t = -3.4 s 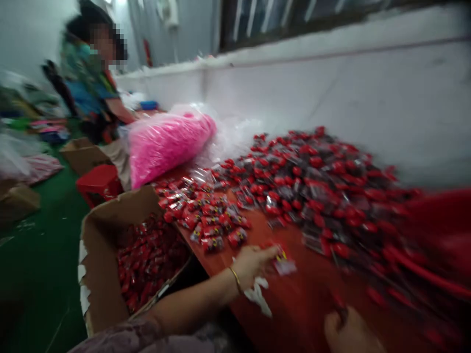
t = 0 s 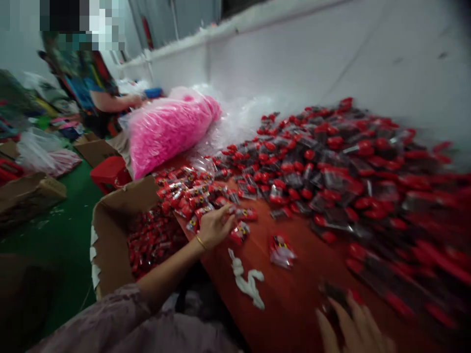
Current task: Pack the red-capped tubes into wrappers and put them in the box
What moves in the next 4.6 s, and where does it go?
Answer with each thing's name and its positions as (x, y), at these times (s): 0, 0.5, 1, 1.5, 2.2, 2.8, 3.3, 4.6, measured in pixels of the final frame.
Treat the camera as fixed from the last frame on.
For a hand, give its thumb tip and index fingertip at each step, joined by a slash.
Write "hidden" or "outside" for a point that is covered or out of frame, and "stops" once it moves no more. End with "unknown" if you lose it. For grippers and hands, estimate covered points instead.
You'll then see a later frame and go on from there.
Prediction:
bunch of wrapped tubes: (197, 201) (197, 201) (200, 201) (186, 203) (154, 233) stops
crumpled white cloth: (247, 279) (247, 279) (247, 279) (247, 279) (247, 279) (247, 279) (247, 279) (243, 248)
left hand: (236, 218)/(234, 207) (240, 231)/(241, 222) (245, 227)/(249, 218) (221, 227)/(227, 217) (168, 214)/(171, 203) (221, 207)/(220, 196) (156, 226)/(155, 218) (238, 251)/(247, 248)
right hand: (317, 317)/(319, 296) (312, 327)/(312, 312) (279, 293)/(279, 283) (211, 237)/(219, 213) (227, 201)/(229, 191) (245, 211)/(237, 201) (254, 222)/(254, 213) (296, 257)/(298, 246)

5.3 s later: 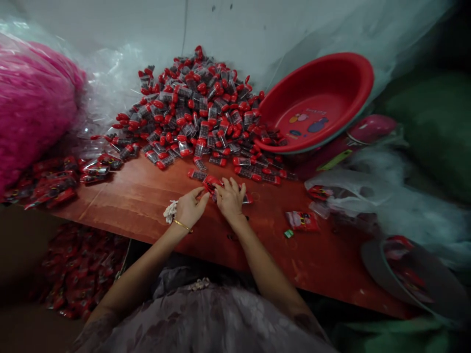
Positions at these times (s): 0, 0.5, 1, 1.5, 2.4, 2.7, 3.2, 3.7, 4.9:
red printed wrapper: (211, 189) (213, 189) (221, 190) (221, 207) (227, 205) (225, 202) (223, 200) (226, 205) (230, 207)
red-capped tube: (243, 199) (243, 199) (243, 199) (243, 199) (243, 199) (247, 199) (245, 219) (238, 228) (233, 216)
left hand: (206, 194)/(205, 189) (210, 182)/(206, 181) (219, 192)/(218, 195) (221, 202)/(216, 204) (221, 200)/(214, 205) (216, 197)/(210, 204) (216, 195)/(213, 202) (218, 199)/(214, 204) (234, 208)/(233, 209)
right hand: (216, 190)/(214, 185) (219, 185)/(216, 185) (224, 196)/(222, 193) (227, 206)/(222, 207) (239, 207)/(244, 202) (239, 201)/(251, 195) (254, 219)/(247, 217) (248, 227)/(241, 224) (237, 219)/(232, 217)

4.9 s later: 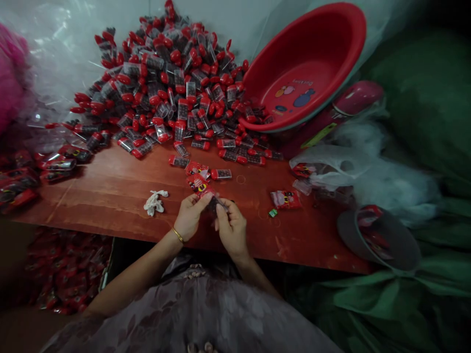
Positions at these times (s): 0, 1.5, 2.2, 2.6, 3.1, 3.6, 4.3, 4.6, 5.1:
red printed wrapper: (205, 196) (193, 185) (188, 192) (84, 195) (23, 217) stops
red-capped tube: (213, 204) (201, 196) (191, 196) (85, 195) (23, 217) stops
red printed wrapper: hidden hidden hidden (195, 175) (196, 176) (201, 179) (209, 176) (201, 183) (202, 186)
left hand: (214, 196)/(215, 196) (198, 188)/(204, 196) (197, 199)/(199, 205) (90, 197)/(105, 192) (174, 184)/(172, 180) (199, 174)/(196, 184) (202, 179)/(200, 173) (202, 183)/(202, 187) (196, 177)/(195, 185)
right hand: (220, 206)/(215, 204) (204, 202)/(205, 201) (197, 204)/(204, 205) (198, 173)/(198, 165) (199, 176)/(196, 173) (204, 175)/(205, 171) (220, 174)/(215, 183) (206, 187)/(201, 195) (226, 183)/(225, 176)

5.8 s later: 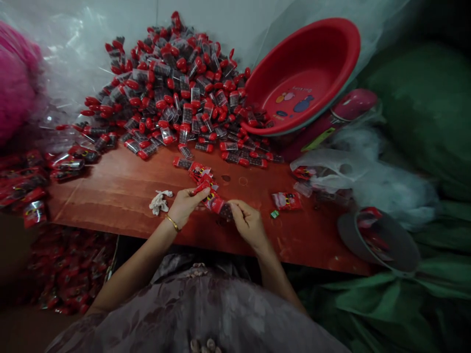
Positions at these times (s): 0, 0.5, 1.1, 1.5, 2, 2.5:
red printed wrapper: (210, 194) (208, 191) (208, 185) stops
red-capped tube: (220, 207) (219, 204) (215, 199) stops
left hand: (212, 190)/(210, 194) (222, 199)/(219, 202) (217, 195)/(217, 202) (217, 196)/(219, 203) (230, 198)/(226, 201) (220, 199)/(220, 201)
right hand: (233, 206)/(224, 208) (231, 200)/(223, 201) (226, 199)/(221, 201) stops

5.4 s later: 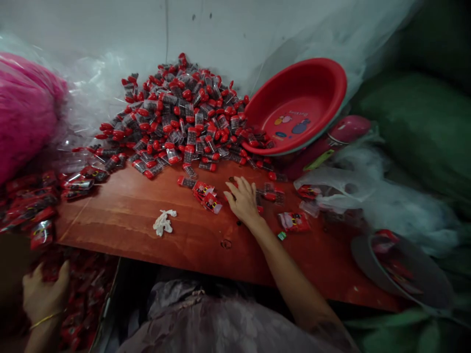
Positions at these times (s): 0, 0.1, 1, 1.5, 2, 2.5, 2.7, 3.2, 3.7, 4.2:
red printed wrapper: (211, 202) (211, 202) (213, 197) (209, 202) (208, 211) (213, 218) (211, 219) (211, 215) (214, 222) (210, 215)
red-capped tube: hidden (243, 209) (243, 209) (243, 209) (240, 210) (243, 209) (243, 209) (239, 217) (227, 239) (224, 232)
right hand: (225, 191)/(225, 184) (219, 191)/(219, 188) (215, 204)/(213, 204) (214, 210)/(212, 221) (246, 216)/(242, 204) (221, 220)/(219, 230) (224, 220)/(219, 223) (243, 224)/(239, 219) (233, 237)/(227, 240) (231, 233)/(225, 238)

